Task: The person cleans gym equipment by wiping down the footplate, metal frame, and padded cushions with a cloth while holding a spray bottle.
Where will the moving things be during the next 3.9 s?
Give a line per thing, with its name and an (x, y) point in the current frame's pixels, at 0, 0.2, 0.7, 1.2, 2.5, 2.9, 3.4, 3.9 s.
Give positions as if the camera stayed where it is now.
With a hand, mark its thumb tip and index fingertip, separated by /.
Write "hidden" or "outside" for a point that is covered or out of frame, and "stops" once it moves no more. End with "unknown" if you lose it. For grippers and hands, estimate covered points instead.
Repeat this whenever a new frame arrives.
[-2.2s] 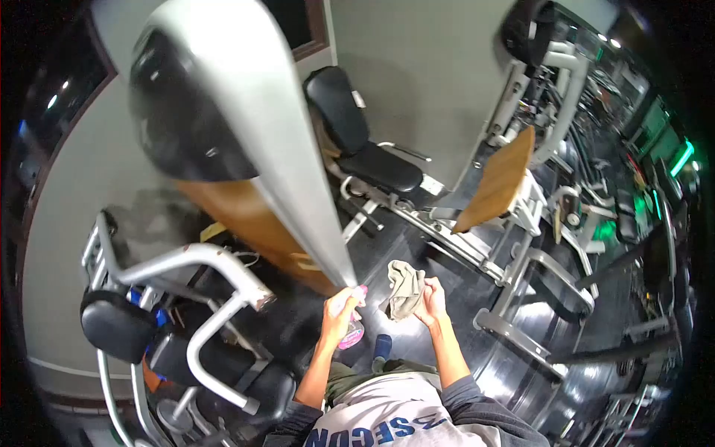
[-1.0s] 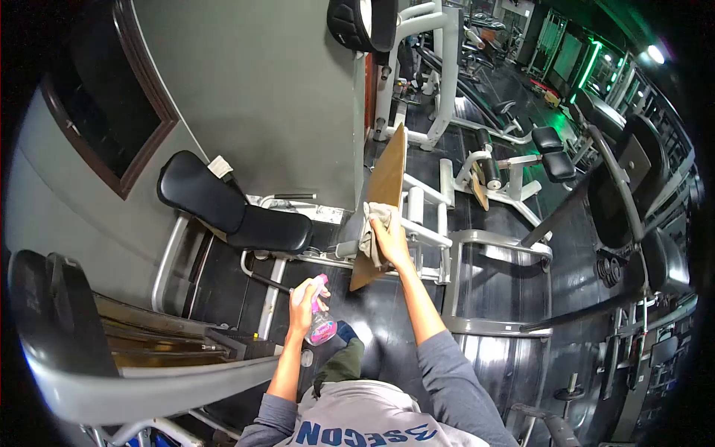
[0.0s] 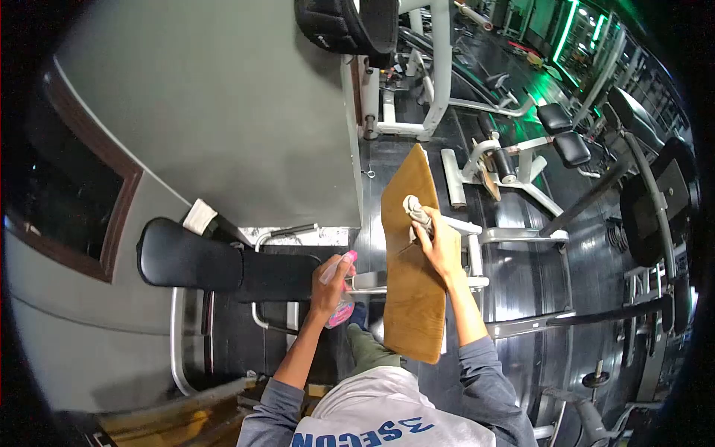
clear spray bottle with pink nozzle: (341, 297) (338, 262) (355, 219) (363, 195) (357, 139) (358, 140) (361, 140) (390, 144)
beige cleaning cloth: (417, 215) (413, 210) (431, 211) (438, 207) (409, 153) (413, 142) (425, 152) (418, 167)
left hand: (347, 257)/(354, 267) (348, 224)/(355, 233) (367, 180)/(376, 188) (379, 158)/(385, 166) (384, 130)/(386, 141) (387, 129)/(388, 142) (391, 131)/(392, 145) (417, 138)/(427, 150)
right hand: (417, 226)/(424, 211) (414, 223)/(422, 209) (428, 216)/(441, 205) (433, 209)/(448, 200) (403, 164)/(410, 149) (405, 148)/(414, 138) (415, 159)/(425, 147) (413, 174)/(424, 164)

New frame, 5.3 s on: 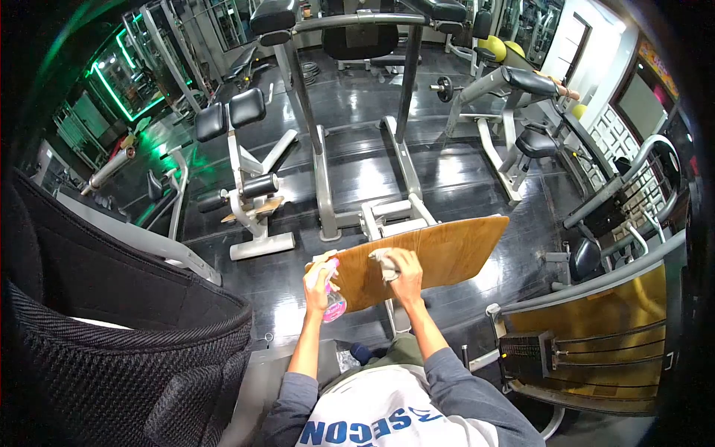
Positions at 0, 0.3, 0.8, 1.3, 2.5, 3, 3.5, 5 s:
clear spray bottle with pink nozzle: (333, 296) (336, 296) (335, 295) (341, 293) (378, 277) (386, 276) (435, 262) (440, 255)
beige cleaning cloth: (385, 263) (380, 268) (388, 265) (388, 262) (430, 250) (460, 240) (473, 236) (496, 235)
left hand: (327, 265)/(335, 255) (327, 264)/(335, 253) (325, 263)/(334, 254) (330, 261)/(340, 255) (391, 240)/(395, 242) (391, 236)/(397, 239) (437, 222)/(441, 231) (443, 228)/(442, 232)
right hand: (389, 266)/(388, 255) (381, 272)/(383, 261) (388, 268)/(390, 259) (388, 261)/(393, 252) (436, 244)/(441, 234) (464, 229)/(470, 222) (470, 235)/(474, 224) (494, 228)/(497, 220)

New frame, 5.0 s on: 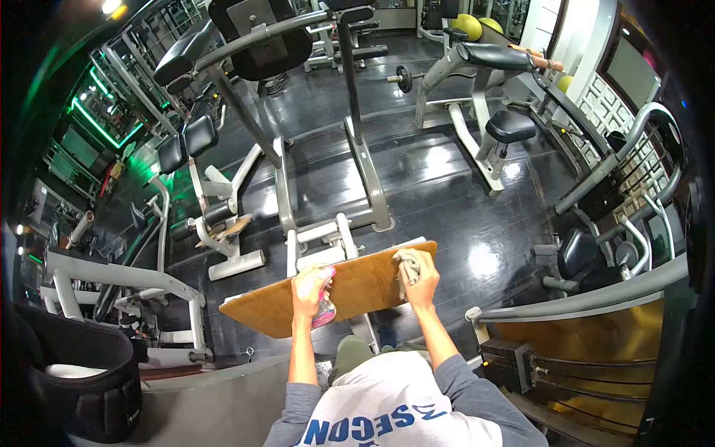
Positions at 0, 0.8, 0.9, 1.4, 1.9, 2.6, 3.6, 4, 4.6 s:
clear spray bottle with pink nozzle: (324, 303) (328, 302) (328, 302) (329, 301) (329, 300) (337, 306) (352, 328) (342, 333) (331, 341)
beige cleaning cloth: (407, 272) (393, 277) (402, 277) (424, 259) (426, 262) (406, 292) (404, 274) (388, 281) (367, 286)
left hand: (324, 274)/(332, 274) (324, 273)/(332, 273) (325, 274)/(333, 273) (325, 274)/(333, 272) (323, 275)/(332, 272) (339, 286)/(342, 283) (350, 294)/(357, 301) (333, 301)/(343, 304) (313, 321)/(327, 312)
right hand: (404, 262)/(406, 253) (392, 268)/(395, 257) (401, 267)/(405, 257) (429, 250)/(435, 241) (434, 255)/(439, 248) (407, 283)/(411, 276) (405, 266)/(408, 257) (386, 276)/(388, 267) (365, 280)/(367, 268)

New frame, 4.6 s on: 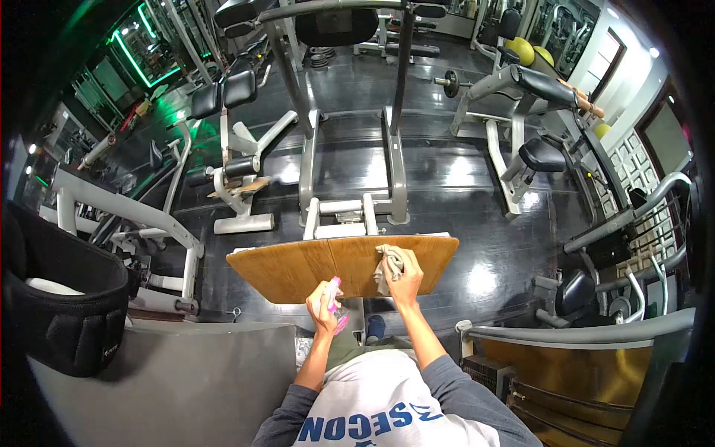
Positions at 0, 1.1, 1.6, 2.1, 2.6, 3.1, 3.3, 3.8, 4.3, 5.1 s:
clear spray bottle with pink nozzle: (337, 313) (327, 319) (304, 321) (279, 327) (259, 332) (250, 336) (248, 336) (248, 333) (243, 333) (240, 336)
beige cleaning cloth: (388, 266) (370, 277) (346, 279) (324, 275) (310, 271) (304, 278) (298, 299) (292, 296) (281, 295) (245, 278)
left hand: (326, 289)/(340, 284) (313, 291)/(328, 292) (288, 293)/(305, 294) (266, 297)/(283, 301) (250, 301)/(266, 308) (240, 303)/(256, 308) (237, 303)/(254, 307) (237, 302)/(253, 307) (231, 303)/(248, 308) (225, 307)/(243, 312)
right hand: (387, 259)/(392, 248) (370, 269)/(374, 260) (344, 277)/(346, 265) (325, 269)/(329, 260) (312, 261)/(319, 253) (305, 270)/(310, 264) (299, 289)/(303, 283) (290, 289)/(295, 282) (279, 287)/(284, 282) (245, 265)/(252, 261)

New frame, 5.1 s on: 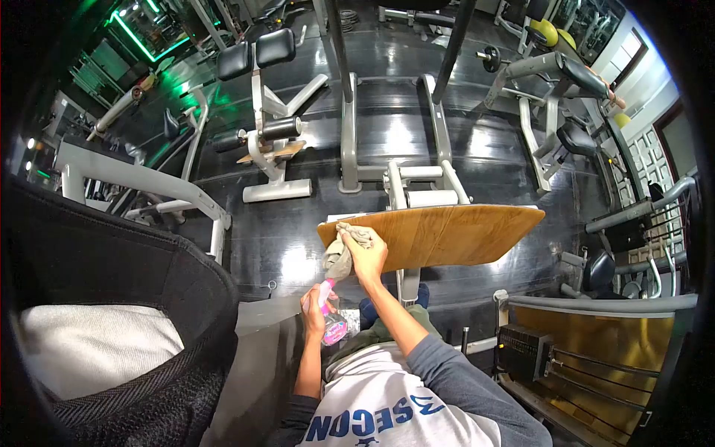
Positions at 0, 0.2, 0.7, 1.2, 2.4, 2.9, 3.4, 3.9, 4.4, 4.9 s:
clear spray bottle with pink nozzle: (332, 318) (331, 319) (323, 317) (324, 321) (336, 319) (346, 314) (352, 311) (357, 311) (359, 309) (364, 309)
beige cleaning cloth: (343, 250) (345, 272) (333, 278) (332, 282) (373, 280) (376, 273) (389, 269) (402, 264) (416, 262) (418, 266)
left hand: (313, 286)/(330, 290) (308, 286)/(326, 289) (297, 290)/(316, 290) (297, 291)/(316, 293) (317, 287)/(334, 291) (329, 279)/(345, 287) (336, 278)/(352, 283) (342, 276)/(358, 284) (346, 274)/(362, 279) (356, 273)/(369, 280)
right hand: (345, 234)/(351, 229) (346, 255)/(350, 250) (333, 256)/(335, 253) (327, 258)/(326, 256) (372, 263)/(374, 263) (378, 257)/(382, 255) (398, 251)/(401, 251) (411, 249)/(414, 249) (426, 247)/(432, 249) (436, 253)/(440, 257)

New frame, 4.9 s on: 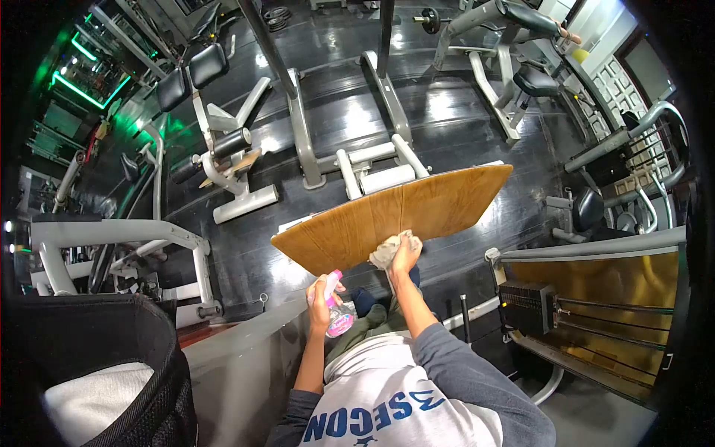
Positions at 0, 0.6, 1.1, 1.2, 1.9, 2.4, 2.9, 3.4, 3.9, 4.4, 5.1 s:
clear spray bottle with pink nozzle: (338, 311) (348, 301) (366, 292) (372, 289) (421, 263) (431, 264) (435, 268) (425, 280) (422, 289) (409, 309) (363, 349)
beige cleaning cloth: (390, 250) (413, 237) (430, 232) (441, 221) (433, 242) (455, 227) (465, 226) (438, 243) (430, 246) (411, 251) (351, 271)
left hand: (320, 277)/(337, 281) (332, 266)/(350, 271) (353, 256)/(370, 261) (358, 252)/(374, 260) (410, 226)/(422, 234) (416, 228)/(427, 235) (421, 235)/(430, 244) (408, 246)/(417, 257) (400, 260)/(412, 266) (383, 288)/(397, 289) (329, 339)/(346, 332)
right hand: (405, 233)/(411, 235) (429, 222)/(431, 225) (445, 217)/(447, 221) (454, 207)/(456, 209) (447, 224)/(451, 226) (473, 214)/(476, 215) (482, 215)/(483, 217) (452, 233)/(449, 236) (446, 235)/(442, 239) (430, 236)/(423, 241) (364, 258)/(364, 263)

